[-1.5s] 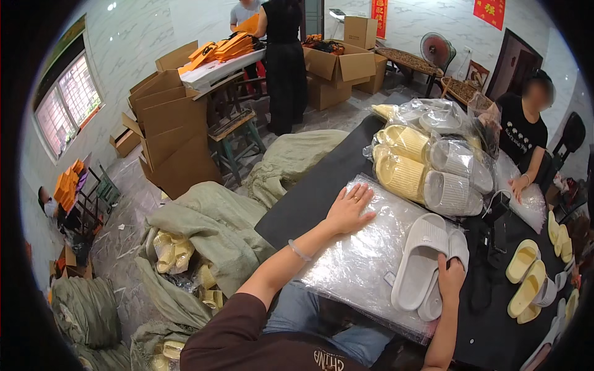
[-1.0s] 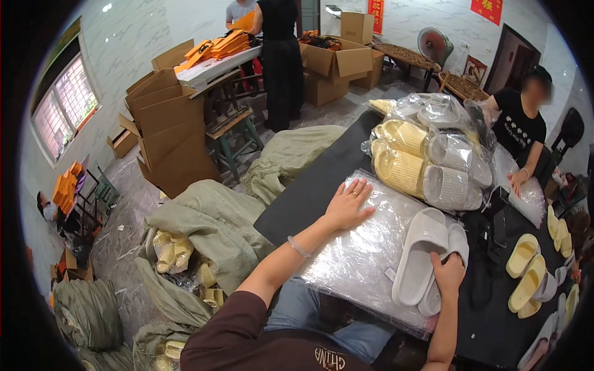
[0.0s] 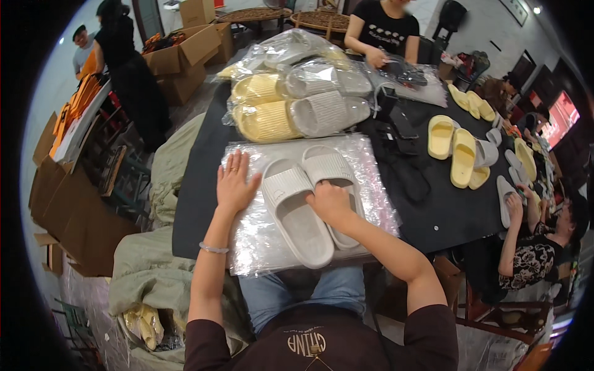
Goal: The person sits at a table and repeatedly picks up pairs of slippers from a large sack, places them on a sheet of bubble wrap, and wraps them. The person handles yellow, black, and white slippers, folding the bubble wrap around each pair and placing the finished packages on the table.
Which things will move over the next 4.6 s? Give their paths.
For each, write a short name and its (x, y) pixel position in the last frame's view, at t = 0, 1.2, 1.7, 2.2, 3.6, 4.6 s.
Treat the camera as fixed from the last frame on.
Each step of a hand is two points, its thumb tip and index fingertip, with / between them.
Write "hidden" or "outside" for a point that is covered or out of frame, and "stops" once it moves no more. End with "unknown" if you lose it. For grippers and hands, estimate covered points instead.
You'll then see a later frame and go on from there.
pair of light grey slippers: (313, 202) (460, 190) stops
pair of yellow slippers: (144, 324) (144, 324) (144, 324) (144, 324) (148, 320) (122, 191)
clear plastic bag: (144, 324) (144, 324) (144, 324) (144, 324) (147, 320) (124, 211)
left hand: (258, 176)/(244, 154) (243, 163)/(227, 145) (252, 235)/(232, 211) (256, 235)/(235, 210) (158, 308)/(157, 307) (143, 320)/(125, 308)
right hand: (310, 196)/(319, 193) (363, 197)/(374, 168) (360, 200)/(362, 175) (264, 160)/(264, 150) (283, 163)/(280, 159) (282, 138)/(281, 141)

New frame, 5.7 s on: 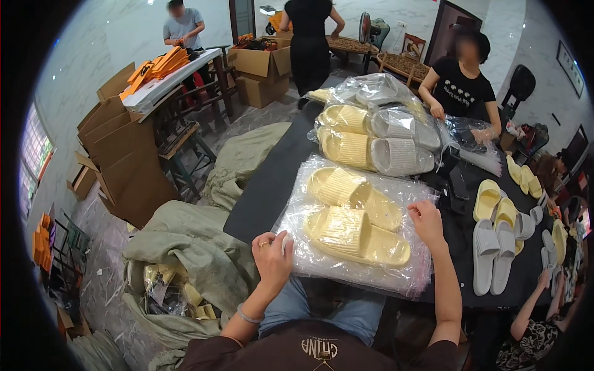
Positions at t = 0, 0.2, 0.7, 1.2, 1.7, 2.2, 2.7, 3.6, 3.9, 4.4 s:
pair of yellow slippers: (355, 215) (354, 216) (350, 216) (357, 215) (357, 215) (365, 216) (489, 219) (360, 226) (399, 235) (399, 235)
left hand: (288, 241)/(283, 233) (290, 240)/(288, 231) (299, 248)/(295, 237) (302, 252)/(302, 237) (306, 265)/(310, 243) (309, 266)/(311, 248) (312, 268)/(316, 247) (326, 208)/(320, 186) (326, 207)/(316, 183) (315, 154)/(311, 157)
right hand: (409, 221)/(412, 205) (397, 235)/(402, 213) (410, 212)/(410, 210) (427, 205)/(432, 203) (394, 218)/(389, 204) (374, 220)/(367, 209) (498, 220)/(499, 210) (367, 222)/(369, 217) (405, 228)/(411, 223) (403, 227)/(410, 223)

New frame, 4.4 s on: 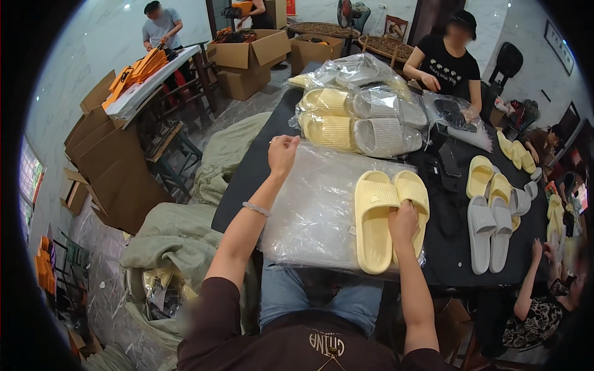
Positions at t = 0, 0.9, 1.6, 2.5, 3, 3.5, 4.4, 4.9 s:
pair of yellow slippers: (391, 217) (311, 196) (390, 207) (389, 206) (392, 207) (322, 224) (394, 227) (392, 228)
left hand: (299, 140)/(295, 144) (311, 185)/(312, 165) unknown
right hand: (395, 209)/(402, 204) (316, 190)/(318, 183) (393, 201)/(400, 199) (391, 201)/(399, 199) (395, 203)/(404, 195) (321, 230)/(327, 218) (398, 227)/(407, 213) (396, 228)/(405, 218)

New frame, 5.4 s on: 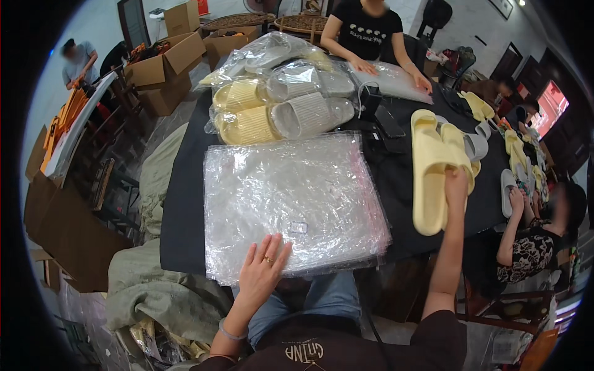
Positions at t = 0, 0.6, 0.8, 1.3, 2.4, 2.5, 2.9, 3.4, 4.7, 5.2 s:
pair of yellow slippers: (440, 170) (453, 172) (445, 167) (449, 182) stops
pair of yellow slippers: hidden hidden hidden (145, 334) (121, 363) (102, 354) (147, 190) (284, 197) (288, 190) (287, 198)
clear plastic bag: hidden hidden hidden (147, 337) outside (110, 365) (137, 212) (279, 205) (288, 198) (288, 202)
left hand: (275, 268)/(288, 245) (280, 268)/(287, 237) (295, 275)/(290, 236) (156, 333)/(162, 335) outside outside (117, 272)/(114, 249) (234, 259)/(241, 250) (253, 231)/(241, 211) (229, 184)/(222, 183)
right hand: (445, 170)/(450, 168) (454, 163)/(455, 162) (453, 158)/(458, 151) (297, 208)/(290, 198) (321, 204)/(310, 194) (319, 207)/(308, 196) (343, 204)/(327, 179) (367, 202)/(365, 181) (336, 162)/(325, 152) (302, 196)/(285, 178)

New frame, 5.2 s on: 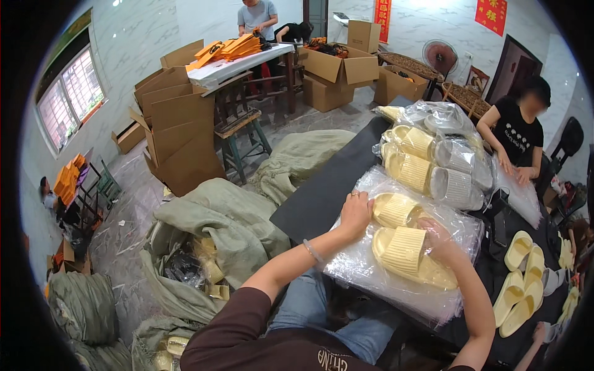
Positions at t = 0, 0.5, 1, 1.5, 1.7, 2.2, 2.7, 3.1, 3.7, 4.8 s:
left hand: (371, 201)/(365, 197) (375, 182)/(367, 192) (367, 178)/(364, 185) (385, 169)/(375, 173) (369, 159)/(365, 166) (378, 185)/(373, 171) (375, 205)/(374, 188) (376, 208)/(374, 190) unknown
right hand: (419, 246)/(416, 225) (410, 250)/(409, 238) stops

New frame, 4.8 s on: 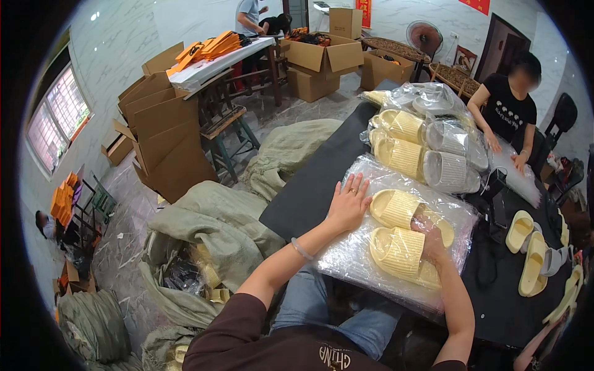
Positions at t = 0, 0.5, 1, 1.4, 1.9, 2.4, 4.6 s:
pair of yellow slippers: (408, 237) (410, 236) (409, 236) (424, 237) (472, 261) (456, 213) (442, 249)
right hand: (408, 236)/(409, 225) (409, 234)/(410, 223) (410, 234)/(410, 223) (423, 239)/(424, 228) (472, 247)/(478, 240) (483, 198)/(480, 184) (448, 241)/(456, 233)

